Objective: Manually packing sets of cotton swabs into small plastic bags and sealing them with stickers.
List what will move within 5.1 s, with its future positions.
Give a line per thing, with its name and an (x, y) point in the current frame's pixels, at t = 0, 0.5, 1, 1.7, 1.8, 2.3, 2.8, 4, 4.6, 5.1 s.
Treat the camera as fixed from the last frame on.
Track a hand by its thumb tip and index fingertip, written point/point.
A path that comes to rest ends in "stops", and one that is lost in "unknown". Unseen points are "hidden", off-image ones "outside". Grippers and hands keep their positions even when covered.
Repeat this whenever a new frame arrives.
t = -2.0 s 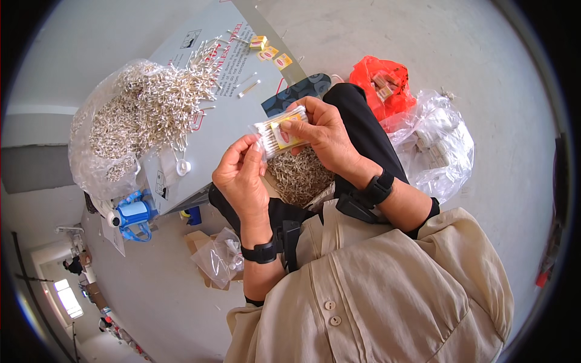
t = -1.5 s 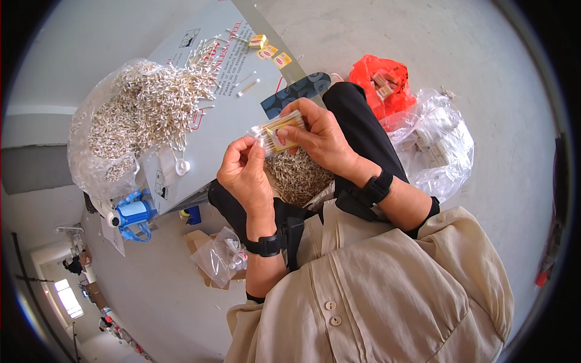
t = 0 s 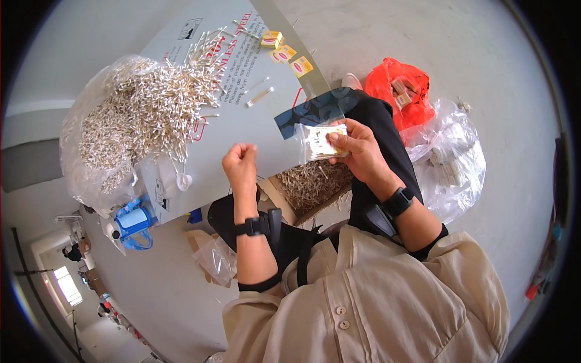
small clear bag of cotton swabs with yellow label: (322, 142) (318, 141) (315, 148) (312, 166) (313, 166) (310, 173) (310, 177) (310, 188) (310, 174) (307, 179)
single wooden cotton swab: (260, 97) (260, 98) (275, 155) (293, 188) (295, 190) hidden hidden hidden hidden hidden
left hand: (255, 147)/(254, 149) (252, 113)/(249, 111) (251, 164)/(249, 166) (268, 179)/(264, 180) (268, 181)/(264, 182) (279, 179)/(272, 173) (289, 184)/(278, 165) (294, 198)/(288, 181) (287, 194)/(277, 165) (285, 188)/(271, 175)
right hand: (330, 132)/(328, 129) (327, 132)/(324, 127) (323, 138)/(320, 132) (317, 158)/(314, 150) (318, 158)/(315, 150) (317, 164)/(313, 154) (318, 171)/(311, 159) (311, 187)/(305, 156) (312, 176)/(312, 150) (306, 196)/(308, 155)

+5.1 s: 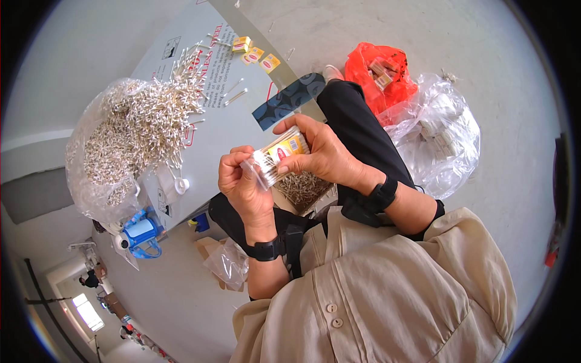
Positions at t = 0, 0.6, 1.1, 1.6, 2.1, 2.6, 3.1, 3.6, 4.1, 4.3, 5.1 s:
small clear bag of cotton swabs with yellow label: (278, 156) (278, 150) (285, 153) (279, 158) (274, 157) (269, 140) (270, 142) (275, 143) stops
left hand: (258, 166)/(246, 158) (258, 151)/(257, 144) (258, 156)/(258, 147) (249, 143)/(271, 149) (240, 143)/(257, 140) (243, 139)/(262, 132) (258, 128)/(269, 128) (252, 131)/(273, 125) (296, 152)/(281, 131) (298, 154)/(283, 136) (282, 152)/(269, 135)
right hand: (277, 171)/(278, 135) (275, 158)/(283, 129) (294, 112)/(297, 141) (285, 147)/(287, 139) (283, 155)/(283, 141) (283, 134)/(276, 136) (277, 160)/(277, 157) (279, 160)/(275, 157) (281, 157)/(278, 146) (284, 159)/(279, 142) (282, 160)/(290, 152)

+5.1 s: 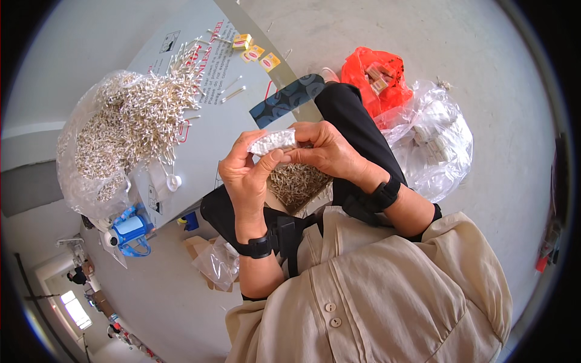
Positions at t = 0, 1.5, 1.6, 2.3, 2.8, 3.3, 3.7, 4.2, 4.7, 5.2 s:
small clear bag of cotton swabs with yellow label: (273, 144) (278, 142) (277, 142) (285, 146) (278, 135) (279, 133) stops
left hand: (283, 150)/(270, 133) (269, 134)/(270, 135) (268, 133)/(269, 136) (294, 158)/(283, 129) (276, 131)/(277, 122) (280, 125)/(279, 122) (273, 122)/(274, 119) (277, 133)/(274, 121) (271, 132)/(267, 128) (276, 133)/(269, 131)
right hand: (281, 159)/(290, 151) (283, 159)/(283, 160) (282, 160)/(282, 161) (290, 130)/(288, 145) (286, 121)/(286, 136) (289, 120)/(290, 135) (288, 125)/(275, 115) (290, 125)/(286, 119) (292, 123)/(294, 119) (287, 121)/(293, 117)

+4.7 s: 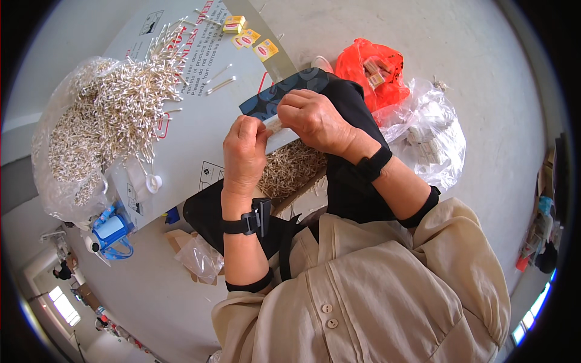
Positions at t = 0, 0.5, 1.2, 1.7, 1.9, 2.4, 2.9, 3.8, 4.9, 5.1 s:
left hand: (264, 132)/(261, 128) (270, 134)/(263, 132) (255, 134)/(254, 129) (258, 135)/(254, 130) (266, 131)/(264, 125) (271, 134)/(269, 123) (269, 133)/(265, 125) (275, 135)/(269, 125) (269, 134)/(263, 121) (265, 134)/(260, 124)
right hand: (289, 124)/(293, 120) (283, 122)/(291, 118) (285, 122)/(292, 117) (283, 126)/(285, 119) (281, 128)/(281, 122) (282, 123)/(283, 119) (279, 126)/(283, 123) (282, 135)/(279, 123) (279, 131)/(274, 117) (278, 132)/(273, 119)

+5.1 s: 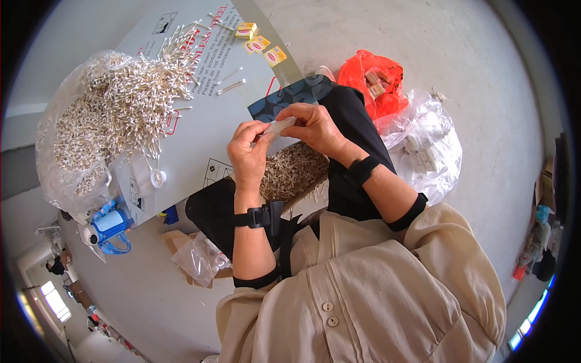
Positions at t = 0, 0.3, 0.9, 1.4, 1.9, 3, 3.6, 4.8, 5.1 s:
small clear bag of cotton swabs with yellow label: (281, 127) (281, 128) (272, 136) (279, 161) (296, 201) (288, 233) (292, 223) (293, 208) (290, 203)
left hand: (271, 135)/(267, 124) (262, 133)/(264, 129) (272, 134)/(267, 127) (275, 159)/(271, 148) (295, 199)/(290, 191) (257, 205)/(258, 211) (266, 208)/(262, 215) (271, 202)/(268, 201) (272, 200)/(266, 204)
right hand: (284, 133)/(280, 120) (284, 133)/(280, 121) (280, 127)/(279, 123) (291, 147)/(288, 140) (301, 167)/(296, 171) (277, 206)/(278, 201) (295, 199)/(297, 194) (305, 184)/(309, 184) (303, 190)/(306, 187)

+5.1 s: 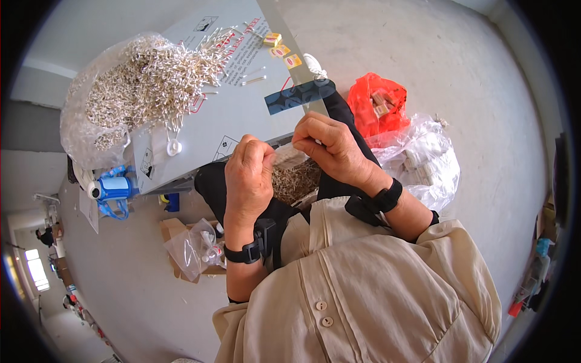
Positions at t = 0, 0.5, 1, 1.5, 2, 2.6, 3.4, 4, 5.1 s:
small clear bag of cotton swabs with yellow label: (288, 156) (289, 161) (291, 162) (286, 163) (285, 167) (285, 166) (285, 156) (288, 157) (283, 140)
left hand: (273, 154)/(268, 153) (277, 156)/(273, 156) (271, 162)/(270, 158) (270, 160)/(266, 161) (275, 153)/(270, 154) (270, 151)/(265, 156) (276, 150)/(272, 148) (256, 165)/(253, 163) (274, 145)/(276, 129)
right hand: (300, 145)/(302, 142) (294, 152)/(297, 147) (295, 150)/(299, 144) (288, 159)/(285, 150) (287, 153)/(292, 147) (306, 153)/(308, 147) (297, 145)/(300, 142) (306, 142)/(309, 139) (294, 150)/(290, 137)

